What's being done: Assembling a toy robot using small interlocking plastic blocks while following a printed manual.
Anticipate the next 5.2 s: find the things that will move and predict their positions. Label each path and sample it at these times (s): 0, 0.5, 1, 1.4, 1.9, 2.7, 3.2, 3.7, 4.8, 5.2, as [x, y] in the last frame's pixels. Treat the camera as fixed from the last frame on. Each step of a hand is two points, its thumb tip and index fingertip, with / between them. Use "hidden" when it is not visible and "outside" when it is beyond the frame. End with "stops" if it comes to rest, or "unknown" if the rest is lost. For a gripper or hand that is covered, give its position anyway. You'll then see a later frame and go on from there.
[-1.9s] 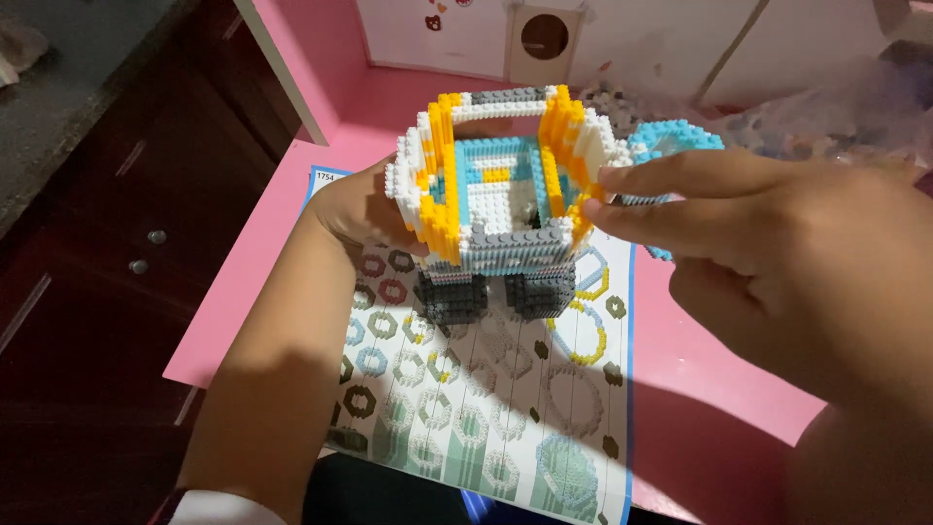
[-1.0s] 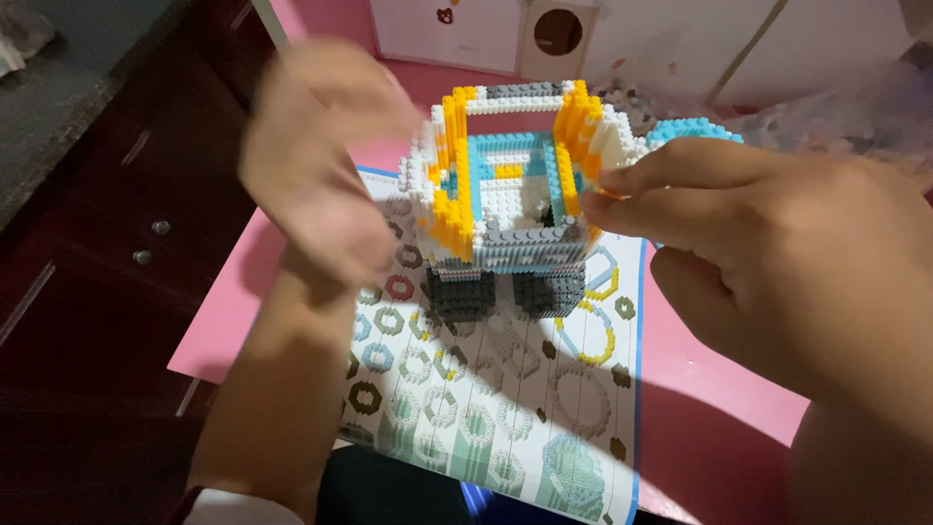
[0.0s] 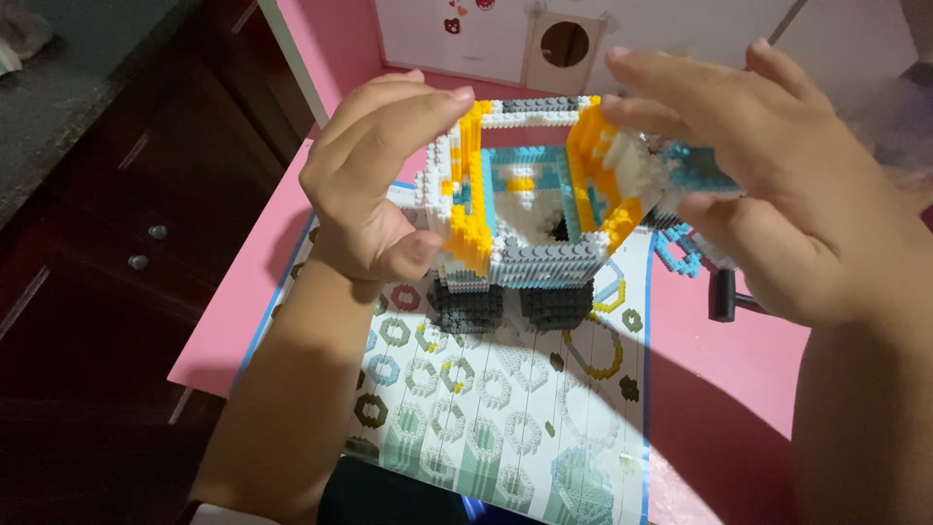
block toy robot: [525, 238] [531, 239] [531, 240] [535, 237] [535, 231] [537, 234] [535, 238] [535, 238] [530, 183] [530, 181]
left hand: [425, 240]/[462, 114] [448, 224]/[486, 118] [428, 213]/[481, 114] [405, 219]/[456, 157] [429, 258]/[457, 186] [444, 293]/[452, 234] [486, 338]/[502, 247] [515, 301]/[474, 261] [511, 190]/[508, 99] [502, 188]/[510, 102]
right hand: [680, 189]/[626, 65] [659, 215]/[613, 111] [733, 228]/[647, 118] [736, 186]/[673, 37] [692, 178]/[635, 106] [748, 195]/[664, 155] [740, 240]/[664, 199] [758, 279]/[647, 254] [551, 200]/[574, 95] [529, 183]/[574, 97]

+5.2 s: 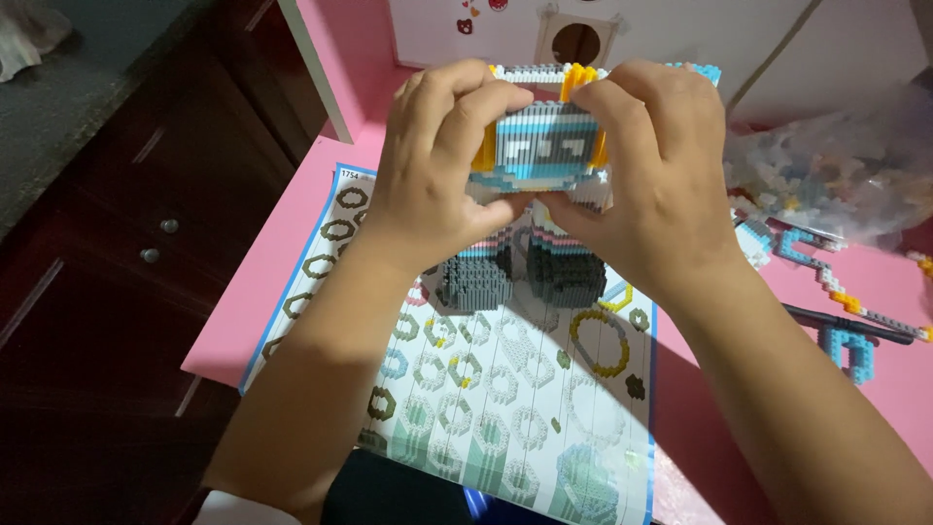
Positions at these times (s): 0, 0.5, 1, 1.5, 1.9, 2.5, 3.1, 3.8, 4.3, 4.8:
block toy robot: [536, 178] [535, 174] [543, 183] [492, 125] [492, 110] [530, 107] [471, 87] [490, 117] [561, 248] [561, 248]
white, blue and gray block arm piece: [751, 241] [751, 241] [751, 241] [751, 241] [751, 241] [751, 241] [745, 245] [740, 248] [688, 364] [718, 351]
left hand: [509, 185]/[519, 100] [520, 181]/[491, 58] [513, 177]/[529, 108] [455, 112]/[481, 90] [468, 163]/[385, 114] [481, 149]/[436, 80] [433, 118]/[412, 75] [431, 143]/[381, 128] [283, 108]/[278, 71] [597, 291]/[588, 232]
right hand: [536, 180]/[582, 95] [556, 181]/[613, 53] [567, 180]/[576, 105] [634, 205]/[669, 167] [580, 433]/[662, 383] unknown

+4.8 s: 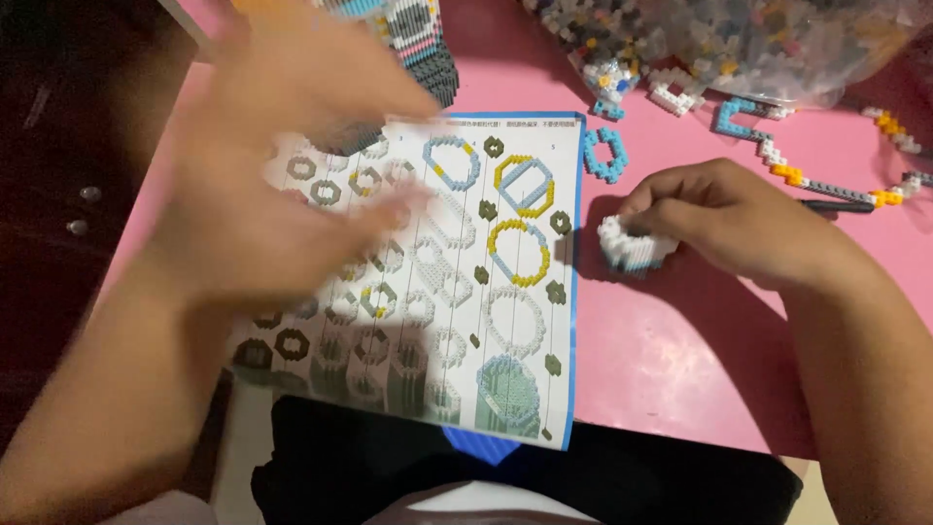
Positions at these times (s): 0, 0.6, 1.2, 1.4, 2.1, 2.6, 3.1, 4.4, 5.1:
block toy robot: [401, 44] [401, 44] [401, 44] [401, 44] [401, 44] [401, 44] [401, 44] outside [351, 21]
white, blue and gray block arm piece: [636, 245] [656, 222] [566, 239] [558, 264] [563, 249] [546, 180] [550, 180] [564, 206] [572, 205]
light blue block ring: [604, 153] [604, 153] [604, 153] [604, 153] [615, 168] [661, 144] [635, 208] stops
left hand: [439, 186]/[424, 114] [349, 447]/[348, 316] [393, 399]/[372, 288] [446, 391]/[413, 262] [538, 284]/[586, 231] [540, 227]/[550, 119] [521, 208]/[564, 127] [333, 47]/[267, 50] [341, 51]/[267, 43]
right hand: [626, 213]/[616, 239] [660, 164]/[707, 222] [571, 228]/[579, 216] [575, 290]/[567, 253] [614, 198]/[636, 174] [667, 190]/[668, 109] [635, 239]/[599, 158] [586, 243]/[576, 181] [599, 236]/[586, 182]

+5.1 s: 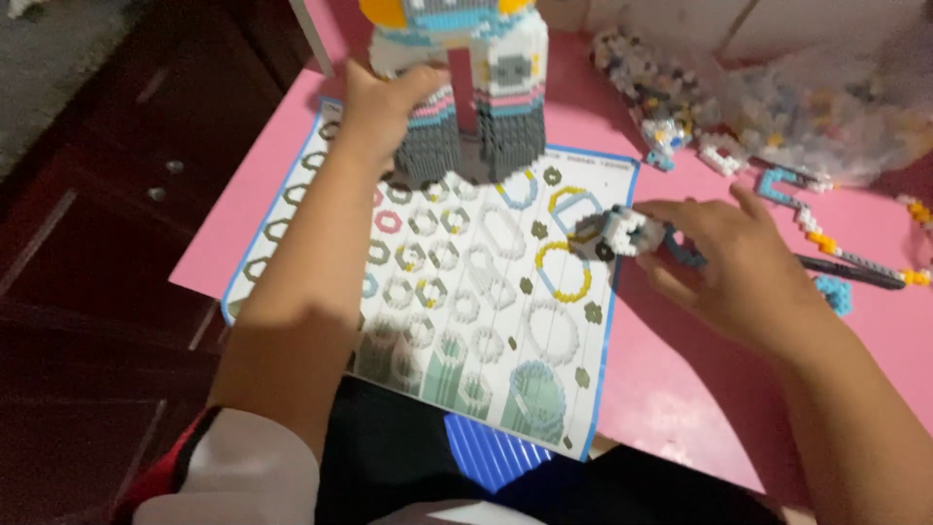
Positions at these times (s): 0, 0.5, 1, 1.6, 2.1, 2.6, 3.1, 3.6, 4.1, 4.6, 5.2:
block toy robot: [459, 51] [451, 68] [453, 46] [451, 11] [531, 30] [478, 59] [471, 45] [495, 3] [507, 3] stops
printed instruction sheet: [432, 270] [432, 270] [432, 270] [432, 270] [432, 270] [432, 270] [432, 270] [432, 270] [432, 270] [446, 258] [447, 337]
white, blue and gray block arm piece: [624, 232] [664, 240] [645, 265] [644, 264] [640, 263] [644, 259] [660, 253] [662, 255] [666, 252] [675, 239] [712, 213]
left hand: [443, 74]/[377, 60] [432, 72]/[372, 59] [445, 74]/[397, 34] [431, 47]/[394, 44] [499, 74]/[463, 58] [470, 53]/[415, 29] [456, 49]/[414, 35] [469, 49]/[423, 31] [332, 259]/[317, 203] [191, 327]/[156, 286] [236, 395]/[216, 320]
right hand: [643, 265]/[638, 214] [701, 231]/[667, 223] [672, 246]/[631, 236] [671, 243]/[630, 238] [669, 245]/[634, 233] [651, 292]/[637, 234] [647, 294]/[647, 246] [654, 298]/[641, 246] [653, 298]/[642, 237] [660, 277]/[678, 218] [690, 239]/[724, 201]

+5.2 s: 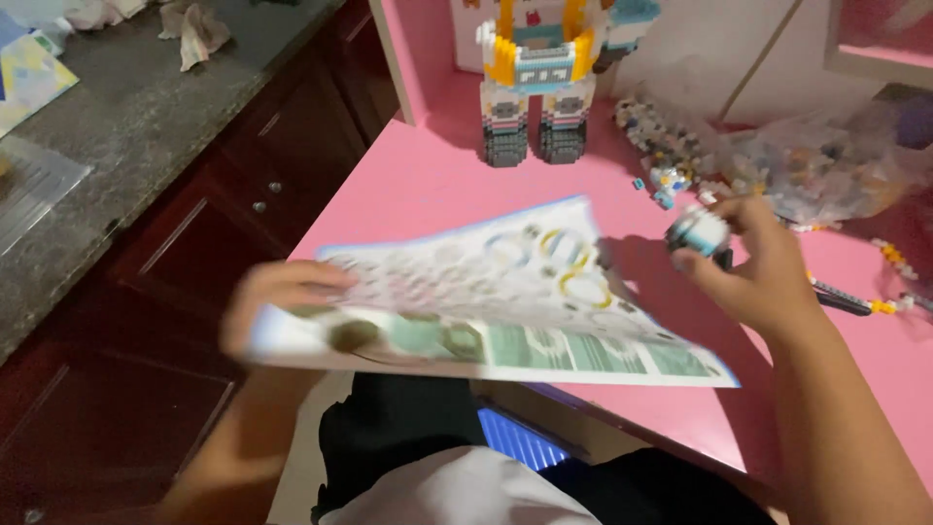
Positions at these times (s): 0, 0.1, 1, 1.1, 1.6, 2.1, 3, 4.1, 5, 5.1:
printed instruction sheet: [488, 306] [478, 270] [520, 321] [525, 320] [547, 319] [554, 301] stops
white, blue and gray block arm piece: [700, 235] [739, 212] [661, 293] [669, 282] [717, 209] [598, 257] [590, 258] [573, 294] [579, 285] [575, 279]
left hand: [352, 314]/[338, 272] [243, 220]/[240, 220] [486, 259]/[496, 204] [492, 260]/[497, 201] [523, 270]/[518, 207] [573, 297]/[612, 226] [565, 280]/[590, 245] [543, 307]/[554, 279] [559, 300]/[567, 264] [558, 296]/[570, 258]
right hand: [682, 254]/[709, 226] [734, 232]/[760, 207] [669, 312]/[650, 263] [673, 301]/[674, 283] [685, 233]/[724, 181] [589, 303]/[604, 217] [592, 283]/[587, 237] [626, 308]/[599, 243] [586, 311]/[588, 265] [580, 306]/[585, 260]

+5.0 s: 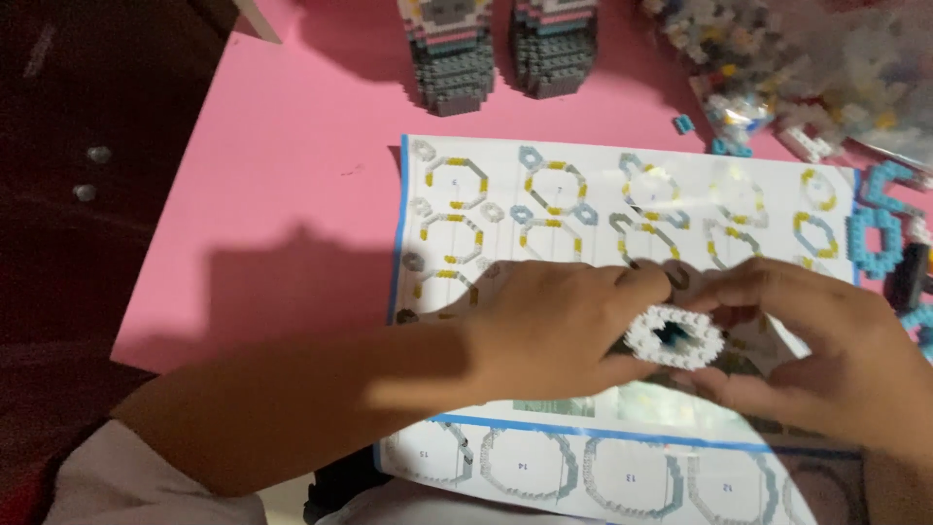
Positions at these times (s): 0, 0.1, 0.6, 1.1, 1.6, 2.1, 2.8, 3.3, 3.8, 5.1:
white, blue and gray block arm piece: [674, 337] [670, 332] [657, 333] [664, 322] [674, 289] [674, 235] outside outside outside outside
left hand: [647, 369]/[642, 295] [646, 365]/[646, 284] [629, 366]/[619, 296] [654, 367]/[620, 296] [662, 354]/[652, 249] [685, 300]/[692, 195] outside outside outside outside
right hand: [689, 377]/[684, 300] [686, 382]/[687, 303] [679, 385]/[673, 309] [680, 365]/[672, 293] [705, 302]/[698, 240] [759, 261]/[721, 229] [719, 261]/[678, 276] [704, 276]/[672, 283] [703, 278]/[668, 276] [700, 282]/[679, 292]

